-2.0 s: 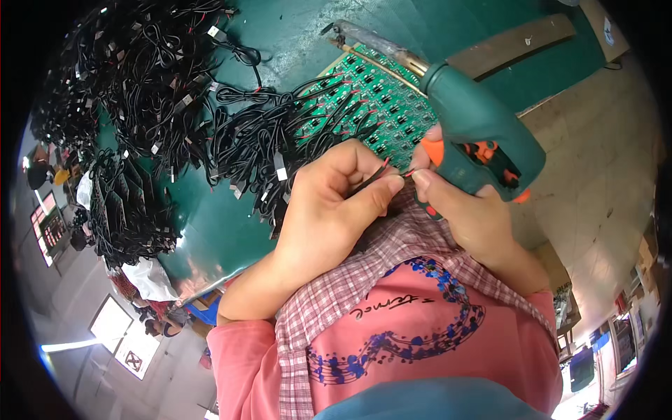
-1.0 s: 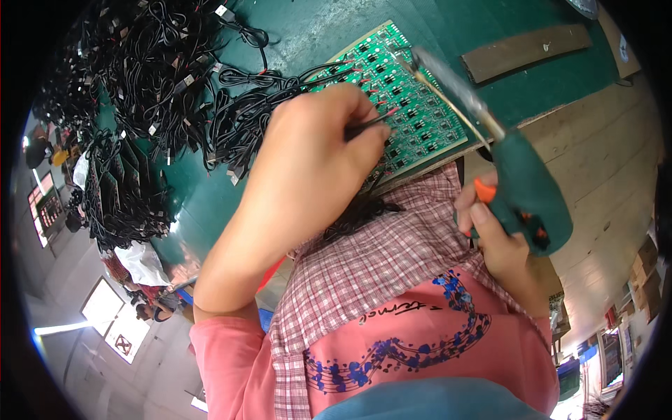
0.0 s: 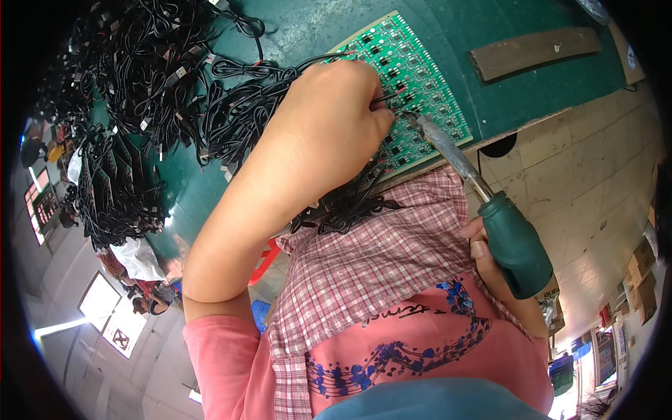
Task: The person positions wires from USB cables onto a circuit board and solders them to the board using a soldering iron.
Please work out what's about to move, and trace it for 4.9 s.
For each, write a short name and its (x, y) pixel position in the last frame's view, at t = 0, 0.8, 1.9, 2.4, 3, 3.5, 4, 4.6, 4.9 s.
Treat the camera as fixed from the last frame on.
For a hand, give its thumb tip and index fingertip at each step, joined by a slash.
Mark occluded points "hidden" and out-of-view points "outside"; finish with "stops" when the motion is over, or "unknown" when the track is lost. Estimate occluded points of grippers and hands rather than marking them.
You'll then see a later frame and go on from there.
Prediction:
green soldering gun with orange trigger: (506, 224) (508, 223) (508, 227) (511, 229) (519, 218) (491, 147) (492, 129) (513, 230) (508, 229)
black USB cable: (357, 189) (357, 188) (355, 192) (355, 191) (349, 176) hidden hidden hidden hidden
left hand: (384, 117)/(367, 106) (382, 116)/(365, 103) (383, 120)/(375, 107) (385, 119)/(373, 108) (240, 35)/(262, 15) (399, 168)/(391, 165) (418, 187)/(411, 187) (389, 136)/(383, 132) (388, 135)/(382, 133)
right hand: (476, 240)/(472, 230) (473, 242)/(473, 230) (480, 242)/(475, 238) (481, 240)/(477, 232) (479, 237)/(482, 224) (437, 192)/(443, 164) (432, 185)/(439, 162) (476, 240)/(473, 229) (469, 245)/(467, 231)

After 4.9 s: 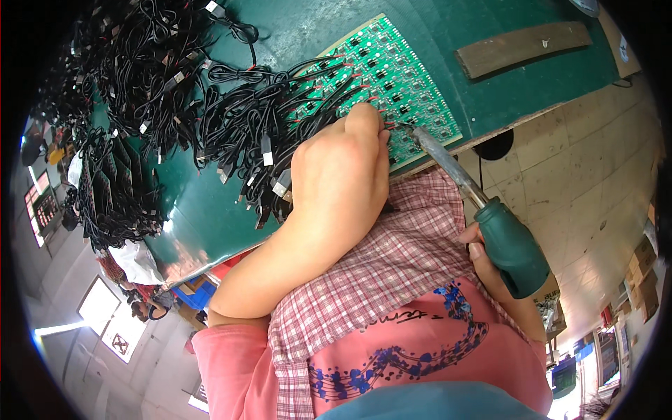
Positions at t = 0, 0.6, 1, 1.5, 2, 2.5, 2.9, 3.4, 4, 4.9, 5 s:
green soldering gun with orange trigger: (503, 228) (507, 228) (512, 229) (505, 226) (502, 226) (521, 215) (546, 123) (520, 94) (510, 102) (523, 118) (523, 126)
black USB cable: (243, 31) (243, 31) (243, 31) (243, 31) (243, 31) (243, 31) (243, 31) (243, 31) outside hidden (59, 178)
left hand: (378, 135)/(372, 133) (377, 135)/(371, 133) (375, 126)/(367, 127) (381, 128)/(368, 126) (377, 130)/(365, 125) (379, 130)/(366, 124) (387, 151)/(381, 140) (248, 68)/(264, 39) (197, 7)/(193, 17) unknown
right hand: (464, 245)/(461, 231) (472, 243)/(469, 236) (473, 247)/(472, 236) (475, 242)/(469, 233) (476, 241)/(469, 232) (474, 240)/(472, 227) (484, 173)/(493, 134) (469, 142)/(470, 103) (460, 150)/(465, 115) (476, 163)/(481, 128) (477, 168)/(485, 131)

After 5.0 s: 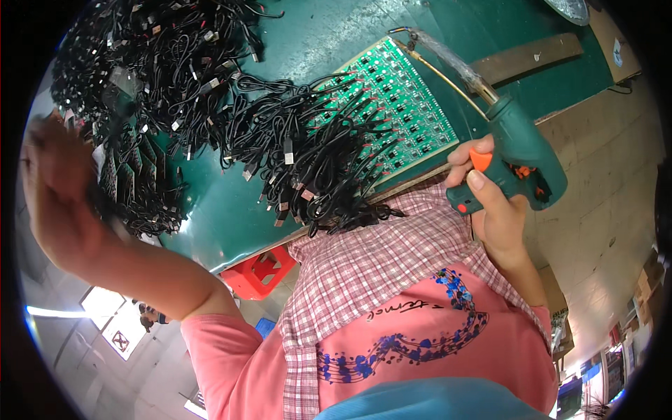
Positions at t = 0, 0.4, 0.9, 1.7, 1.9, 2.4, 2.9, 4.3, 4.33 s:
green soldering gun with orange trigger: (517, 133) (470, 138) (517, 137) (512, 155) (478, 151) (466, 136) (493, 158) (511, 231) (511, 231)
black USB cable: (89, 157) (365, 207) (150, 106) (186, 244) (348, 241) (378, 231) (387, 171) (369, 216) (369, 216)
right hand: (477, 174)/(483, 140) (429, 178)/(431, 148) (464, 178)/(473, 144) (464, 192)/(473, 155) (440, 188)/(441, 157) (426, 185)/(428, 157) (445, 198)/(450, 162) (481, 245)/(478, 237) (480, 245)/(477, 238)

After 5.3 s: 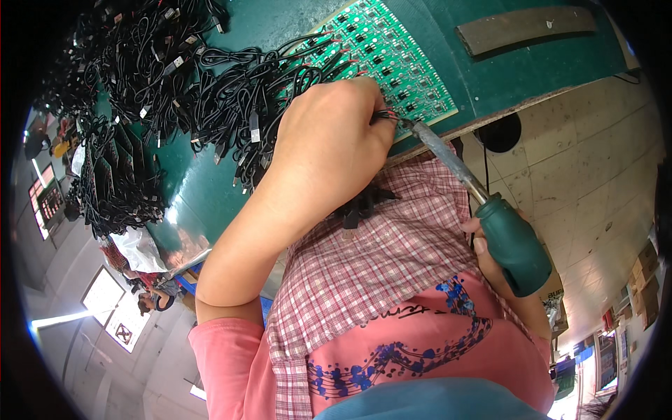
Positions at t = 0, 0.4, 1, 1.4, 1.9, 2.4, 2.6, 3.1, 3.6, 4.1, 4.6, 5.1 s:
green soldering gun with orange trigger: (505, 225) (512, 226) (517, 225) (522, 216) (512, 183) (485, 150) (492, 143) (484, 138) (484, 132) (503, 191) (493, 218) (498, 218)
black USB cable: hidden hidden hidden hidden (391, 181) (371, 229) (391, 177) (381, 190) (375, 185) (365, 195) stops
left hand: (386, 120)/(367, 114) (385, 122)/(366, 113) (386, 122)/(369, 114) (387, 121)/(369, 113) (395, 190)/(402, 191) (404, 164)/(404, 172) (411, 174)/(395, 172) (410, 181)/(405, 178) (402, 176)/(391, 179) (361, 126)/(344, 135) stops
right hand: (482, 235)/(479, 224) (481, 236)/(476, 227) (481, 238)/(480, 227) (477, 233)/(479, 218) (464, 207)/(461, 189) (438, 180)/(436, 167) (440, 186)/(444, 159) (438, 188)/(436, 158) (425, 179)/(428, 160) (454, 210)/(450, 196) (467, 235)/(461, 220) (471, 233)/(463, 225)

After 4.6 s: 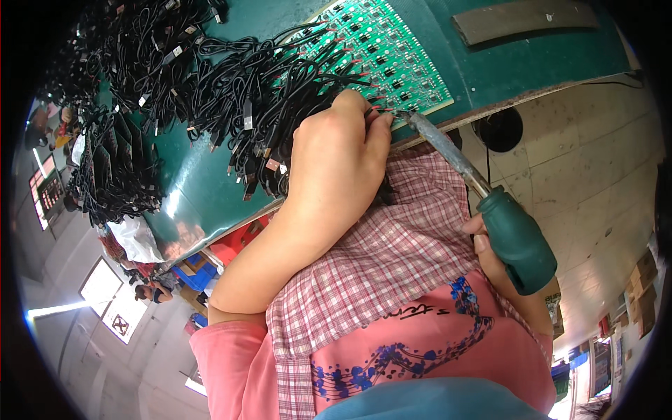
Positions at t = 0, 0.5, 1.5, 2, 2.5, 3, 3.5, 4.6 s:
green soldering gun with orange trigger: (507, 219) (513, 220) (506, 224) (516, 222) (515, 224) (649, 157) (569, 51) (498, 82)
black USB cable: (384, 189) (385, 190) (385, 192) (387, 193) (388, 194) (382, 194) (336, 180) hidden
left hand: (384, 119)/(364, 128) (383, 117)/(363, 127) (391, 125)/(369, 127) (389, 125)/(368, 125) (391, 124)/(370, 124) (387, 125)/(366, 125) (143, 128)/(169, 109) (396, 154)/(398, 156)
right hand: (481, 236)/(476, 220) (485, 234)/(478, 225) (485, 236)/(477, 227) (483, 237)/(478, 229) (486, 237)/(480, 227) (590, 135)/(599, 119) (519, 112)/(511, 61) (433, 150)/(439, 134)

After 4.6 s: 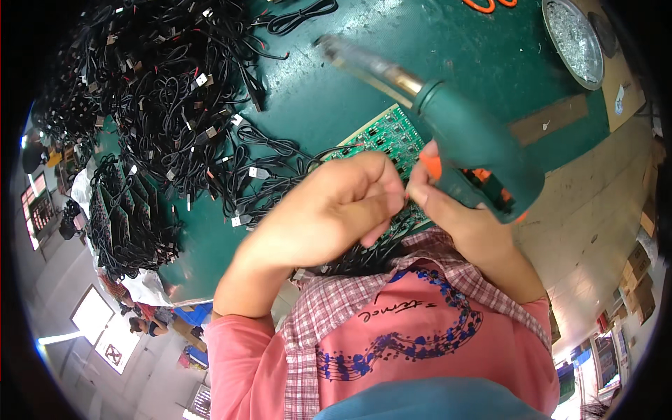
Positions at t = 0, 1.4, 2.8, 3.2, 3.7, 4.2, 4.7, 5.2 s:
green soldering gun with orange trigger: (467, 128) (467, 106) (498, 213) (506, 211) (504, 218) (509, 223) (525, 154) (526, 174)
black USB cable: (373, 250) (390, 237) (377, 224) (379, 223) (378, 223) (383, 225) (377, 223) (367, 222)
left hand: (392, 189)/(393, 190) (401, 178)/(393, 180) (382, 115)/(372, 121) (384, 119)/(374, 122) (386, 122)/(376, 124) (389, 119)/(378, 120) (392, 127)/(369, 112) (354, 148)/(369, 130)
right hand: (420, 184)/(423, 172) (422, 176)/(429, 131) (467, 226)/(464, 222) (468, 232)/(470, 217) (467, 237)/(466, 231) (471, 237)/(470, 231) (474, 197)/(480, 164) (474, 205)/(483, 176)

